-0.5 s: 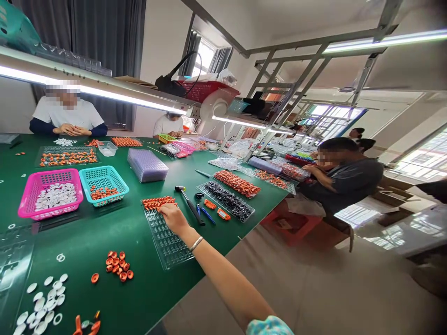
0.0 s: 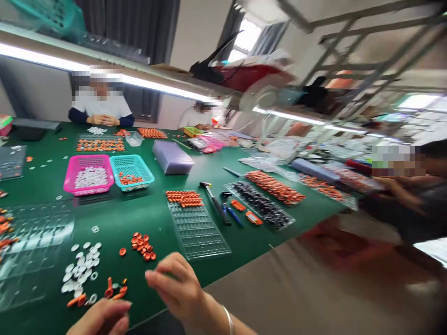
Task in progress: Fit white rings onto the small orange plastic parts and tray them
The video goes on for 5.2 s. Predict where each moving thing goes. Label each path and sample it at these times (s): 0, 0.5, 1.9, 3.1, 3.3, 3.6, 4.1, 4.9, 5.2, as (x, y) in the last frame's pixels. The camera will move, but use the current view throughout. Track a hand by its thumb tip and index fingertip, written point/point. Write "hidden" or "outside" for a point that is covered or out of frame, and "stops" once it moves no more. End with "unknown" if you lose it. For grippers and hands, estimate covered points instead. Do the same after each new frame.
orange stemmed earbud housing: (120, 294) (120, 294) (120, 294) (125, 298) (126, 299) (130, 324) (130, 323) outside hidden
right hand: (157, 276)/(147, 271) outside outside (129, 301)/(124, 309) (131, 309)/(125, 319) (128, 333)/(125, 327) outside/(132, 311) outside outside

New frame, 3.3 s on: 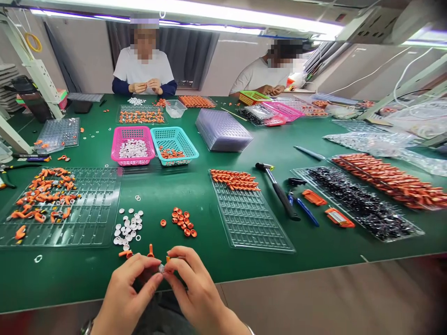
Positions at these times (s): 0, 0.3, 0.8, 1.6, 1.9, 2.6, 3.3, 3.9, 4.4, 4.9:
orange stemmed earbud housing: (168, 261) (174, 283) (175, 284) (178, 297) hidden hidden hidden hidden hidden hidden
left hand: (158, 274)/(162, 270) (159, 284)/(163, 288) (161, 290)/(163, 294) (157, 304)/(167, 305) (161, 308)/(166, 307) outside (156, 321)/outside (167, 320)/outside (165, 320)/outside (164, 321)/outside
right hand: (172, 268)/(166, 275) (170, 287)/(168, 283) (170, 297)/(176, 274) (179, 295)/(173, 296) (178, 300)/(170, 304) (184, 318)/outside (185, 323)/(175, 331) outside outside outside

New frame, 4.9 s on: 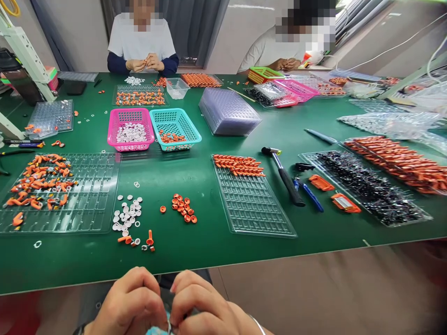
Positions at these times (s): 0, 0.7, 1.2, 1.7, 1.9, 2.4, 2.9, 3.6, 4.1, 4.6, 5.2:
orange stemmed earbud housing: hidden hidden hidden (185, 285) (182, 279) (181, 279) (179, 279) (176, 281) (170, 277) (171, 275) (190, 270)
small white ring: hidden hidden hidden hidden hidden hidden (156, 274) (158, 278) (156, 282) (156, 277) (172, 266)
left hand: (161, 305)/(165, 331) (153, 306)/(155, 329) (140, 282)/(144, 283) (114, 228)/(119, 230) (114, 213)/(119, 215) (136, 239)/(145, 238) (158, 277)/(160, 271) (163, 278)/(162, 278) (156, 289)/(150, 270) (155, 274)/(143, 260) (166, 258)/(170, 247)
right hand: outside (189, 323)/(179, 333) (185, 287)/(178, 294) (178, 275)/(174, 285) (176, 273)/(174, 283) (170, 277)/(169, 283) (165, 277)/(169, 283) (163, 280)/(166, 285) (159, 283)/(158, 282) (163, 288)/(158, 274) (177, 266)/(178, 273)

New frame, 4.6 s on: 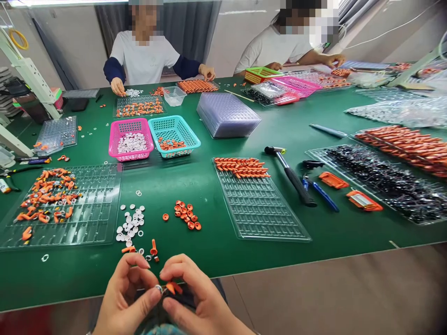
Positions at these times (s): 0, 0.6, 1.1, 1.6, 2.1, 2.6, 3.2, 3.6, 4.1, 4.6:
orange stemmed earbud housing: (174, 288) (195, 281) (207, 261) (192, 283) (187, 283) (188, 280) (187, 281) (187, 282) (187, 286) (182, 286)
small white ring: (159, 289) (176, 277) (188, 256) (172, 277) (169, 277) (170, 277) (169, 282) (168, 282) (169, 284) hidden
left hand: (157, 287)/(146, 272) (170, 269)/(173, 257) (166, 222)/(173, 224) (166, 281)/(174, 277) (168, 284)/(172, 281) (168, 285)/(170, 281) (171, 291)/(169, 285) (171, 291)/(169, 285) (167, 292)/(169, 287) (164, 300)/(175, 293)
right hand: (167, 301)/(161, 286) (181, 277)/(183, 285) (194, 255)/(194, 263) (180, 277)/(180, 286) (178, 281)/(176, 287) (178, 280)/(180, 287) (174, 283)/(177, 285) (171, 282)/(177, 287) (176, 285)/(178, 294) (171, 295)/(173, 293)

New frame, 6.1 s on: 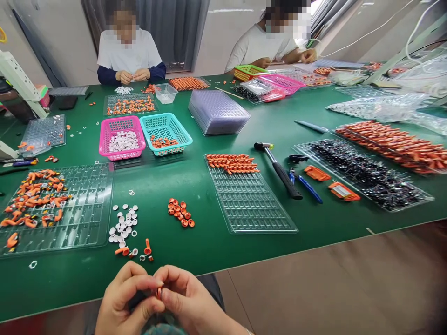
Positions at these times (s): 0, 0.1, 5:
right hand: (161, 297)/(158, 288) (163, 298)/(161, 284) (173, 306)/(169, 289)

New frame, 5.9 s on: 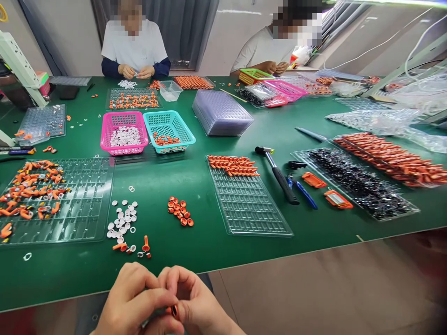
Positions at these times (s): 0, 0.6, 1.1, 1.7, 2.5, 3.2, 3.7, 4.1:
orange stemmed earbud housing: (174, 310) (175, 299) (173, 298) (173, 301) (169, 295) (164, 289) stops
round orange plastic cap: hidden hidden hidden hidden hidden (174, 285) (177, 292) (176, 299)
left hand: (180, 317)/(177, 303) (178, 306)/(174, 291) (175, 301)/(172, 289) (159, 291)/(170, 285) (160, 282)/(159, 269) (163, 286)/(159, 284) (165, 290)/(163, 294) (168, 287)/(162, 294)
right hand: (178, 318)/(175, 297) (175, 300)/(165, 303) (173, 296)/(165, 311) (177, 311)/(170, 286) (171, 313)/(171, 286) (164, 304)/(169, 286) (163, 301)/(175, 292) (161, 301)/(170, 291)

